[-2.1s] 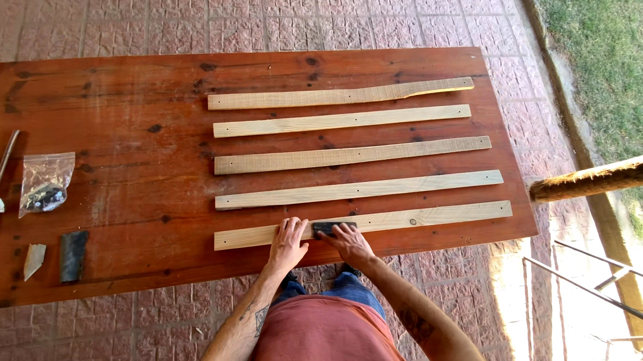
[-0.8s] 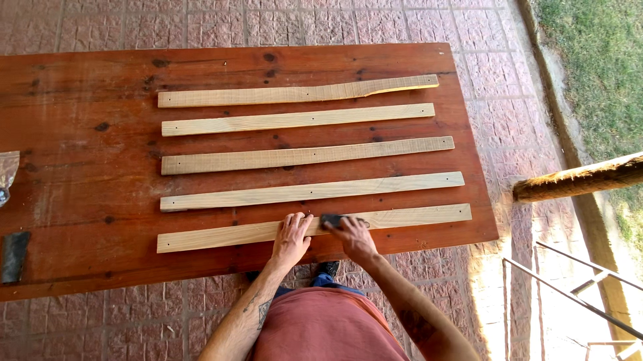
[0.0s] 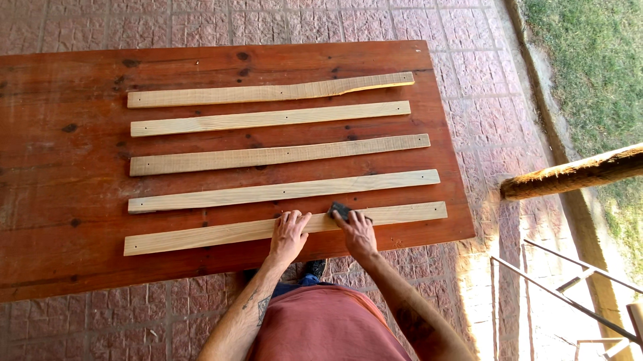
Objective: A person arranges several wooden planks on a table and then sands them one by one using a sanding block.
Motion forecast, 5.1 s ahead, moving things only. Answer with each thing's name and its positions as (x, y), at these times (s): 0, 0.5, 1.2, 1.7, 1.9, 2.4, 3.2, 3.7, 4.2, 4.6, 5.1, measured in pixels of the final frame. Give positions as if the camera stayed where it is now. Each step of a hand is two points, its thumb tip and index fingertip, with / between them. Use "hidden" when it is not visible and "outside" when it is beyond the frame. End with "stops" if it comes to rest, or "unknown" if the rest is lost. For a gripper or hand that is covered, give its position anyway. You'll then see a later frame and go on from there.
dark sandpaper block: (343, 212) (343, 219) (357, 213) (360, 221) (375, 210) (386, 213) (420, 207) (448, 202) (460, 209) (466, 209) (425, 201)
left hand: (305, 235)/(308, 216) (306, 236)/(309, 217) (307, 237)/(309, 216) (331, 233)/(334, 215) (340, 233)/(343, 213) (341, 231)/(344, 213) (342, 231)/(344, 213) (343, 230)/(346, 213) (342, 230)/(346, 213) (343, 230)/(347, 212) (346, 228)/(345, 207)
right hand: (349, 230)/(335, 214) (351, 236)/(331, 222) (361, 232)/(346, 213) (362, 236)/(347, 225) (375, 228)/(362, 213) (390, 228)/(373, 218) (421, 225)/(407, 209) (448, 222)/(437, 204) (457, 231)/(450, 209) (465, 231)/(459, 212) (436, 215)/(421, 200)

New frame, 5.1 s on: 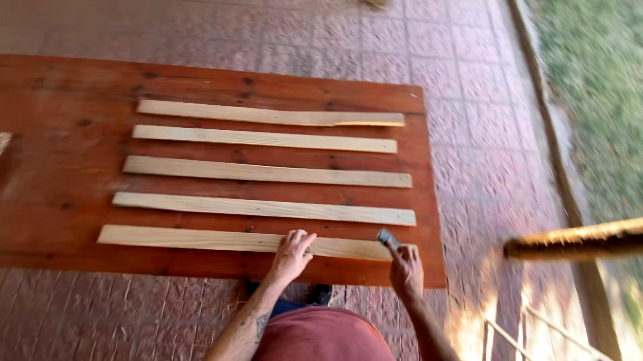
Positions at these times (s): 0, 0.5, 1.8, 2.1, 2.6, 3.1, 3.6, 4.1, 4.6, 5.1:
dark sandpaper block: (389, 241) (279, 245) (14, 234) (2, 229) stops
pale wooden plank with a dark knot: (261, 243) (263, 243) (263, 243) (263, 243) (271, 244) (277, 229) (282, 213) (282, 202) (284, 183) (282, 182)
left hand: (311, 254)/(313, 234) (261, 242)/(263, 244) (18, 260)/(3, 256) (135, 237)/(140, 228) (192, 247)/(201, 230) (186, 232)/(196, 213) (195, 211)/(208, 195) (198, 198)/(211, 181) (205, 179)/(216, 165) (203, 178)/(216, 163)
right hand: (402, 258)/(388, 240) (301, 255)/(280, 248) (168, 239)/(159, 228) (166, 248)/(161, 242) (328, 256)/(325, 230) (342, 245)/(335, 220) (339, 226)/(330, 205) (336, 214)/(328, 190) (335, 193)/(327, 173) (332, 191)/(327, 174)

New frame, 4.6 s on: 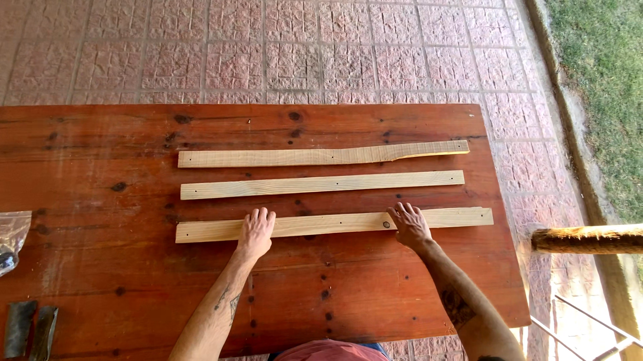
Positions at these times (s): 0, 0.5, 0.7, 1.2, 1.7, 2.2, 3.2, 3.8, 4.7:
pale wooden plank with a dark knot: (339, 224) (336, 216) (332, 193) (334, 169) (333, 158) (339, 134) (325, 257) (279, 340) (53, 269)
left hand: (260, 236)/(270, 218) (258, 235)/(269, 216) (255, 215)/(265, 197) (256, 197)/(266, 179) (258, 192)/(266, 171) (262, 168)/(270, 149) (236, 271)/(250, 251) outside/(213, 336) (145, 346)/(120, 330)
right hand: (401, 234)/(390, 213) (397, 231)/(388, 213) (395, 210)/(388, 192) (391, 193)/(381, 176) (388, 187)/(382, 169) (389, 163)/(380, 145) (390, 269)/(381, 247) (364, 266)/(333, 246) (166, 192)/(128, 197)

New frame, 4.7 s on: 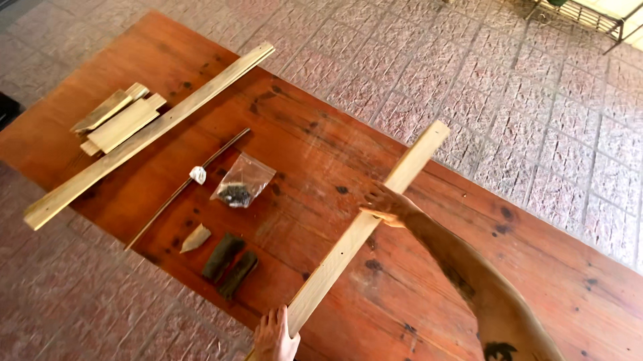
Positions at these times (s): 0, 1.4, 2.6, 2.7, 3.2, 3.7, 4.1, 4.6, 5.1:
pale wooden plank with a dark knot: (344, 252) (313, 199) (306, 224) stops
left hand: (294, 334)/(284, 306) (290, 271)/(276, 249) outside outside outside outside (472, 357)/(495, 354) outside/(533, 346) outside/(551, 359)
right hand: (383, 218)/(360, 207) (330, 202)/(323, 182) outside outside outside outside outside outside outside

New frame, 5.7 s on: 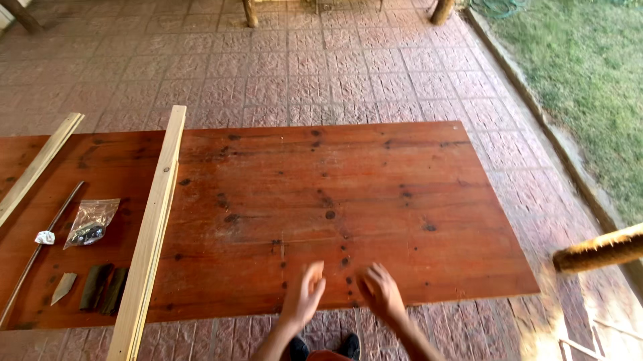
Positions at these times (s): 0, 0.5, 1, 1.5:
left hand: (324, 279)/(322, 262) (307, 310)/(312, 308) (285, 316)/(290, 313) (213, 308)/(216, 301)
right hand: (360, 277)/(357, 279) (365, 303)/(359, 300) (355, 290)/(349, 290) (280, 264)/(275, 264)

